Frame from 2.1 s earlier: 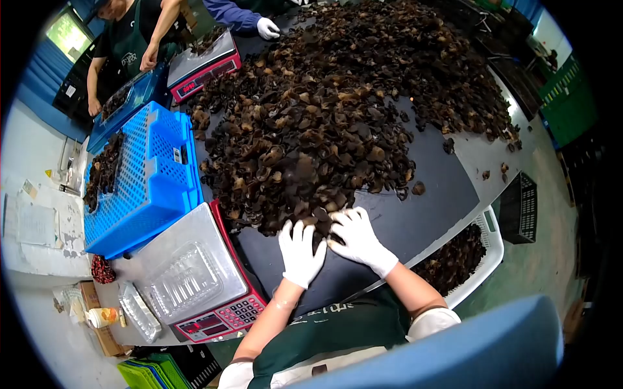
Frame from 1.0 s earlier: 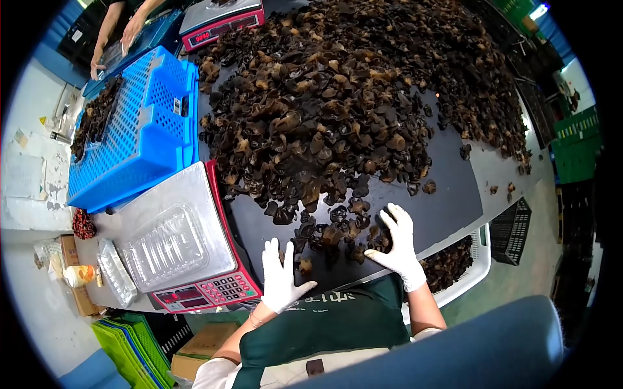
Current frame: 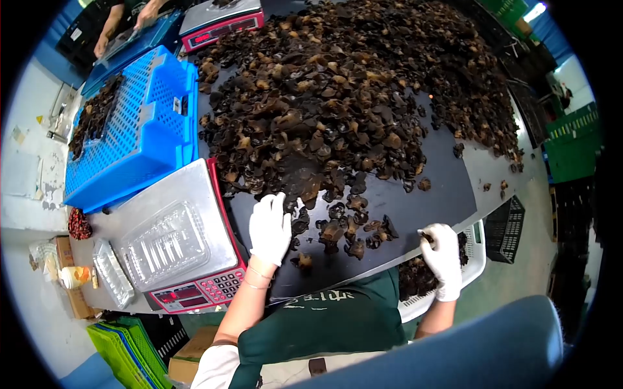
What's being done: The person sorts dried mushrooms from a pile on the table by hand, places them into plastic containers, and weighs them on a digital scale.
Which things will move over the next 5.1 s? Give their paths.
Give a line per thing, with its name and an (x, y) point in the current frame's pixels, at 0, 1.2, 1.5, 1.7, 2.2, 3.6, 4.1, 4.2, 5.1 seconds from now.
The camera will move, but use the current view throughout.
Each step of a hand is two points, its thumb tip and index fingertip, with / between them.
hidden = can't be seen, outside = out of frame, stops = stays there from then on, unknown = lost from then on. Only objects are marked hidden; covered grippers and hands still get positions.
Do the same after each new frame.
handful of dark dried mushrooms: (341, 229) (335, 225) (307, 232) (319, 233) (319, 234) (324, 238) (323, 242) (323, 239) (258, 257)
left hand: (287, 215)/(282, 193) (305, 267)/(306, 253) (286, 245)/(272, 224) (273, 223)/(264, 206) (287, 219)/(283, 200) (302, 254)/(298, 239) (327, 273)/(317, 238) (328, 270)/(324, 238) (266, 260)/(270, 245)
right hand: (424, 242)/(423, 233) (344, 237)/(353, 210) (326, 263)/(321, 240) (355, 258)/(366, 225) (336, 250)/(343, 208) (412, 282)/(418, 265) (336, 256)/(326, 211) (335, 253)/(315, 215) (350, 175)/(352, 173)

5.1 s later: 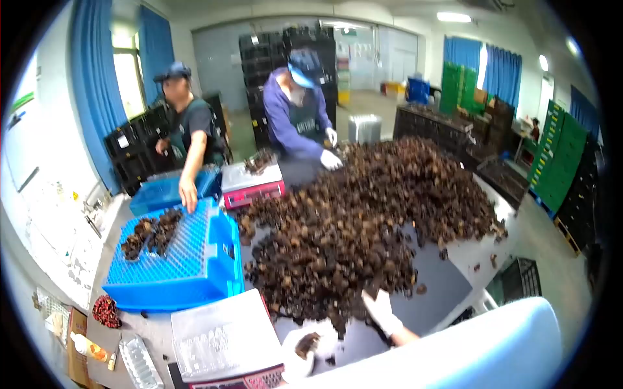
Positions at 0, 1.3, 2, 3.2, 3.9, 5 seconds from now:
handful of dark dried mushrooms: (308, 344) (214, 347) stops
left hand: (314, 343)/(317, 334) (209, 364)/(185, 336) (333, 360)/(336, 353) (346, 321)/(345, 311) (381, 359)/(383, 352) (204, 352)/(193, 340)
right hand: (362, 293)/(364, 293) (293, 329)/(287, 316) (358, 331)/(352, 316) (386, 303)/(385, 299) (372, 315)/(373, 306) (252, 336)/(246, 327)

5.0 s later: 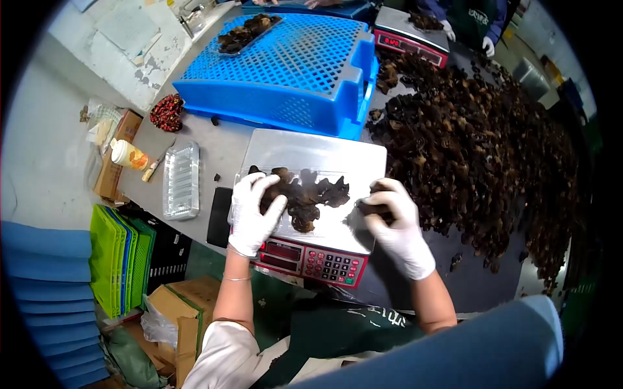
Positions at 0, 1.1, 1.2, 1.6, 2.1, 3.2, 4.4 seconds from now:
clear plastic tray: (300, 197) (300, 197) (300, 197) (291, 198) (286, 197) (286, 197) (292, 192)
handful of dark dried mushrooms: (302, 196) (302, 196) (302, 196) (290, 196) (286, 197) (286, 197) (291, 190)
left hand: (279, 199)/(273, 179) (208, 202)/(210, 186) (213, 203)/(214, 187) (241, 217)/(242, 200) (212, 215)/(211, 201) (189, 234)/(186, 230) (235, 196)/(234, 186)
right hand: (366, 215)/(369, 199) (396, 212)/(390, 209) (395, 215)/(389, 212) (327, 237)/(323, 220) (416, 215)/(420, 194) (382, 231)/(378, 217) (354, 211)/(357, 189)

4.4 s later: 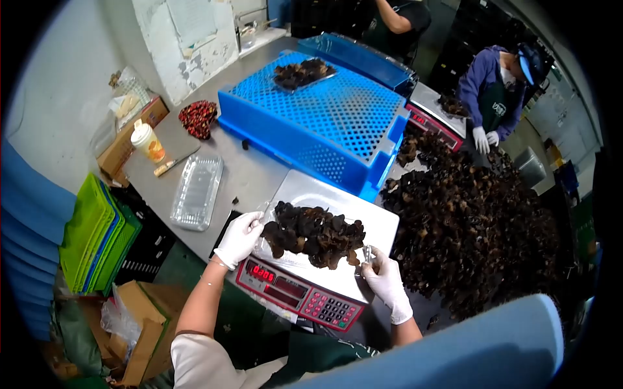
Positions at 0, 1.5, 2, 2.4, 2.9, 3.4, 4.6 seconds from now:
clear plastic tray: (313, 236) (386, 61) stops
handful of dark dried mushrooms: (313, 234) (338, 90) (338, 90) (338, 90) (338, 90) (338, 90) hidden
left hand: (261, 226)/(261, 215) (408, 88)/(408, 79) (433, 82)/(433, 73) (347, 188)/(349, 181) (284, 266)/(294, 253) (394, 337)/(407, 318) (400, 359)/(414, 346)
right hand: (365, 264)/(369, 247) (420, 280)/(413, 270) (441, 266)/(434, 254) (420, 314)/(419, 306) (441, 336)/(443, 333) (442, 303)/(446, 296) unknown

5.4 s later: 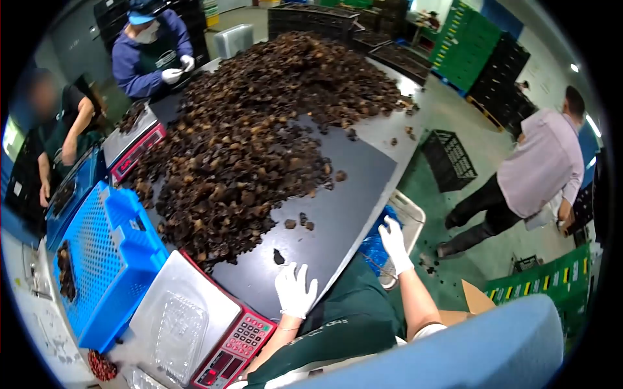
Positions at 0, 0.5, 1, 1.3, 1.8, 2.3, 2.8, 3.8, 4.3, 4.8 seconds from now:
small bunch of dried mushrooms: hidden hidden hidden hidden (287, 288) (208, 342) (170, 344) stops
left hand: (314, 282)/(304, 267) (312, 280)/(303, 264) (299, 269)/(285, 254) (281, 261)/(279, 254) (270, 280)/(280, 271) (185, 327)/(198, 330) (166, 340)/(154, 333) (276, 248)/(269, 236) (269, 215)/(259, 205) (290, 258)/(283, 248)
right hand: (379, 228)/(384, 218) (293, 226)/(290, 213) (295, 212)/(294, 209) (283, 226)/(284, 221) (284, 267)/(279, 260) (299, 254)/(298, 229) (290, 230)/(288, 218) (296, 210)/(294, 206) (339, 170)/(338, 161) (309, 238)/(296, 225)

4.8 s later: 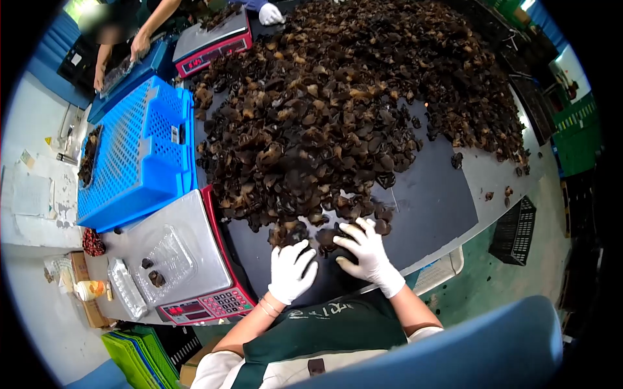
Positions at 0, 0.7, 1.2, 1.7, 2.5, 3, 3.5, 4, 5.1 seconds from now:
handful of dark dried mushrooms: (316, 233) (307, 279) (302, 279) (302, 271) (304, 270) (304, 270) (307, 264) (305, 267) (299, 262)
left hand: (311, 262)/(311, 250) (294, 303)/(287, 285) (287, 301)/(290, 292) (281, 272)/(284, 255) (267, 282)/(265, 259) (267, 280)/(261, 260) (299, 292)/(261, 253) (296, 300)/(270, 253) (298, 267)/(293, 247)
right hand: (343, 255)/(340, 235) (335, 288)/(334, 271) (318, 285)/(317, 263) (329, 266)/(321, 249) (367, 248)/(376, 235) (364, 233)/(359, 227) (338, 241)/(343, 224) (326, 275)/(327, 244) (297, 271)/(290, 250)

